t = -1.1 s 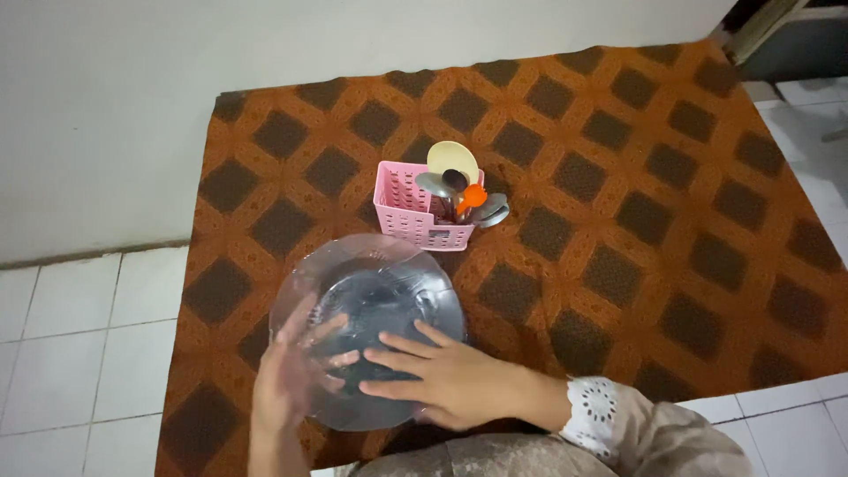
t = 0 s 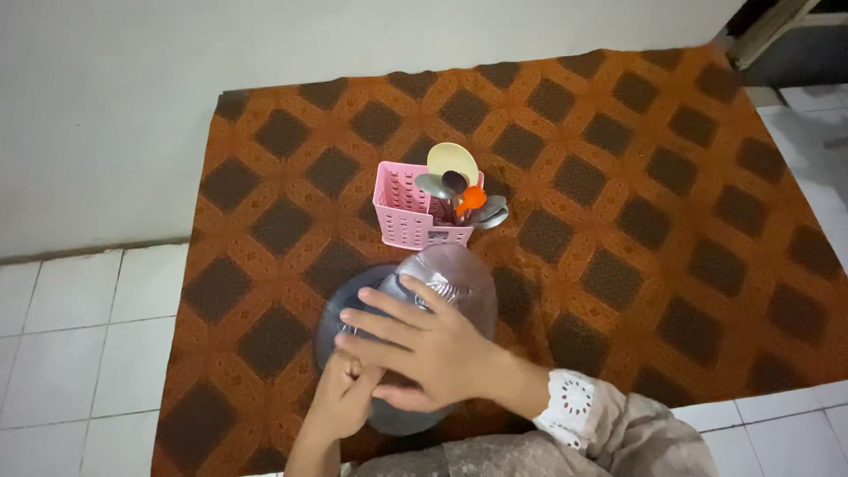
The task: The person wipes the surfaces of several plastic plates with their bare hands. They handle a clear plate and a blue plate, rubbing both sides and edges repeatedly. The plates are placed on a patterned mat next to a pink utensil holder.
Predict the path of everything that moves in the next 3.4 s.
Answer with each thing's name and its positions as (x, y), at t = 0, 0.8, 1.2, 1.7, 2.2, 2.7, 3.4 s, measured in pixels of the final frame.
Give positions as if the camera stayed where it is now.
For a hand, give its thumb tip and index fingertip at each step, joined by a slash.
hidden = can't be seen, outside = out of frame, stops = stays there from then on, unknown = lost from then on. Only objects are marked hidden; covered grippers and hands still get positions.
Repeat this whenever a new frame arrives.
clear plastic plate: (432, 331) (437, 336) (404, 324) (447, 342) (408, 318) (425, 335) (419, 331)
left hand: (376, 368)/(381, 381) (362, 344)/(388, 353) (320, 330)/(375, 339) (372, 323)/(419, 347) (330, 315)/(382, 317) (341, 326)/(403, 337) (351, 330)/(406, 350)
right hand: (376, 389)/(341, 340) (376, 386)/(352, 315) (446, 291)/(443, 242) (400, 341)/(378, 283) (436, 351)/(426, 293) (415, 302)/(407, 244) (382, 353)/(357, 292)

